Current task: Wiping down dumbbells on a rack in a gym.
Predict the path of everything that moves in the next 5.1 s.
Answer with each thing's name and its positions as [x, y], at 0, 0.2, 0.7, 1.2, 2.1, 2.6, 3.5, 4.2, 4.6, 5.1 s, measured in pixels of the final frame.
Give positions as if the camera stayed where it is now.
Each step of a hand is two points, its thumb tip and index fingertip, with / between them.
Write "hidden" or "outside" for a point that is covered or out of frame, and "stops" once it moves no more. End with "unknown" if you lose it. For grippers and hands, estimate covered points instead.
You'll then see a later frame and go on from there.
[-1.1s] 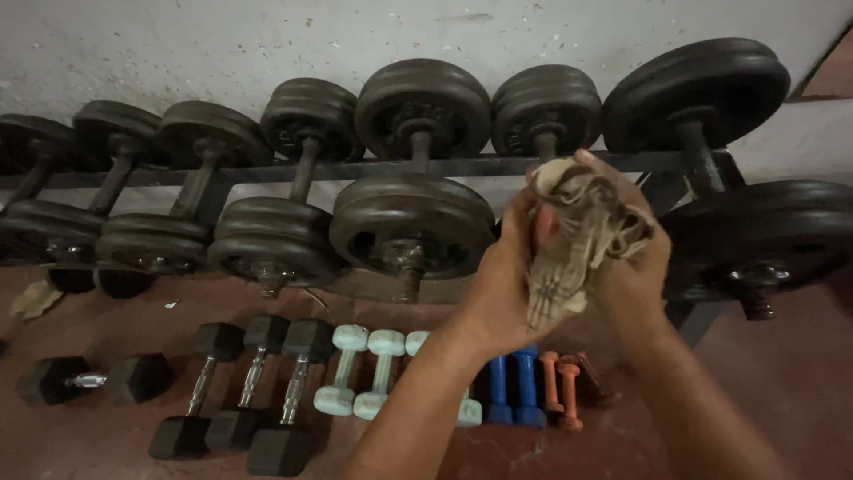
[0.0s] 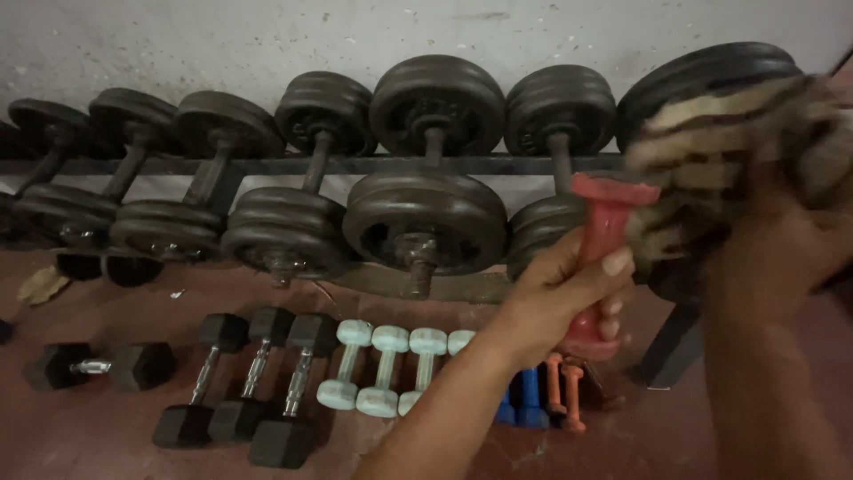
small red dumbbell: [602, 264] [584, 249] [606, 261] [524, 214] [517, 227] [558, 235] [508, 224] [552, 253] [568, 259] [586, 240]
beige striped cloth: [726, 153] [655, 185] [674, 196] [556, 238] [559, 245] [589, 247] [601, 215] [581, 219] [610, 197] [603, 202]
left hand: [623, 258]/[623, 262] [614, 278]/[610, 231] [629, 299]/[610, 261] [493, 223]/[532, 188] [508, 202]/[511, 188] [528, 210]/[553, 184] [482, 203]/[486, 181] [529, 221]/[555, 190] [544, 211]/[548, 239] [583, 237]/[591, 236]
right hand: [765, 157]/[777, 134] [672, 188]/[669, 146] [690, 160]/[661, 151] [560, 301]/[547, 227] [567, 274]/[554, 209] [562, 257]/[572, 201] [606, 243]/[612, 200] [575, 232]/[579, 205] [637, 207]/[629, 187] [639, 198]/[628, 197]

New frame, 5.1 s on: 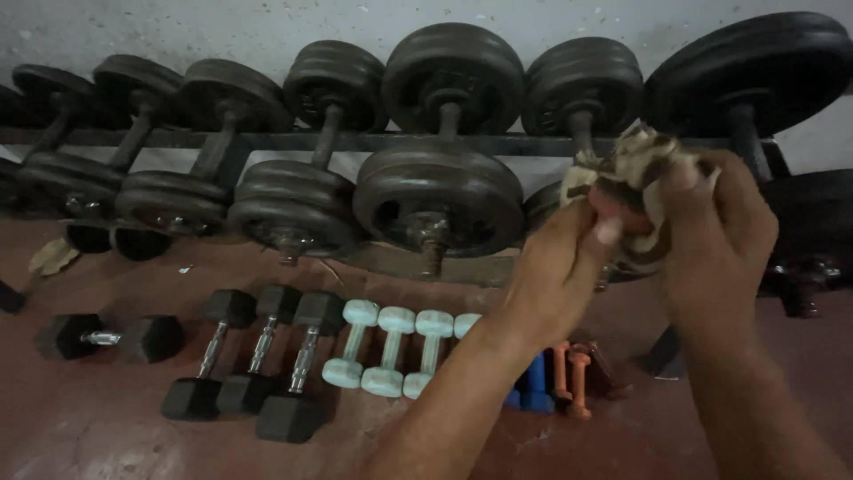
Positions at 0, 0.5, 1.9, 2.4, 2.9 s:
small red dumbbell: [613, 220] [618, 256] [493, 211] [534, 202] [627, 290]
beige striped cloth: [633, 180] [631, 194] [602, 259] [620, 212] [727, 335]
left hand: [612, 217]/[618, 216] [649, 282]/[615, 254] [435, 170]/[459, 144] [554, 196]/[537, 175] [641, 290]/[636, 288]
right hand: [676, 176]/[661, 175] [654, 191]/[633, 184] [570, 290]/[570, 237] [592, 220]/[603, 181] [645, 307]/[646, 283]

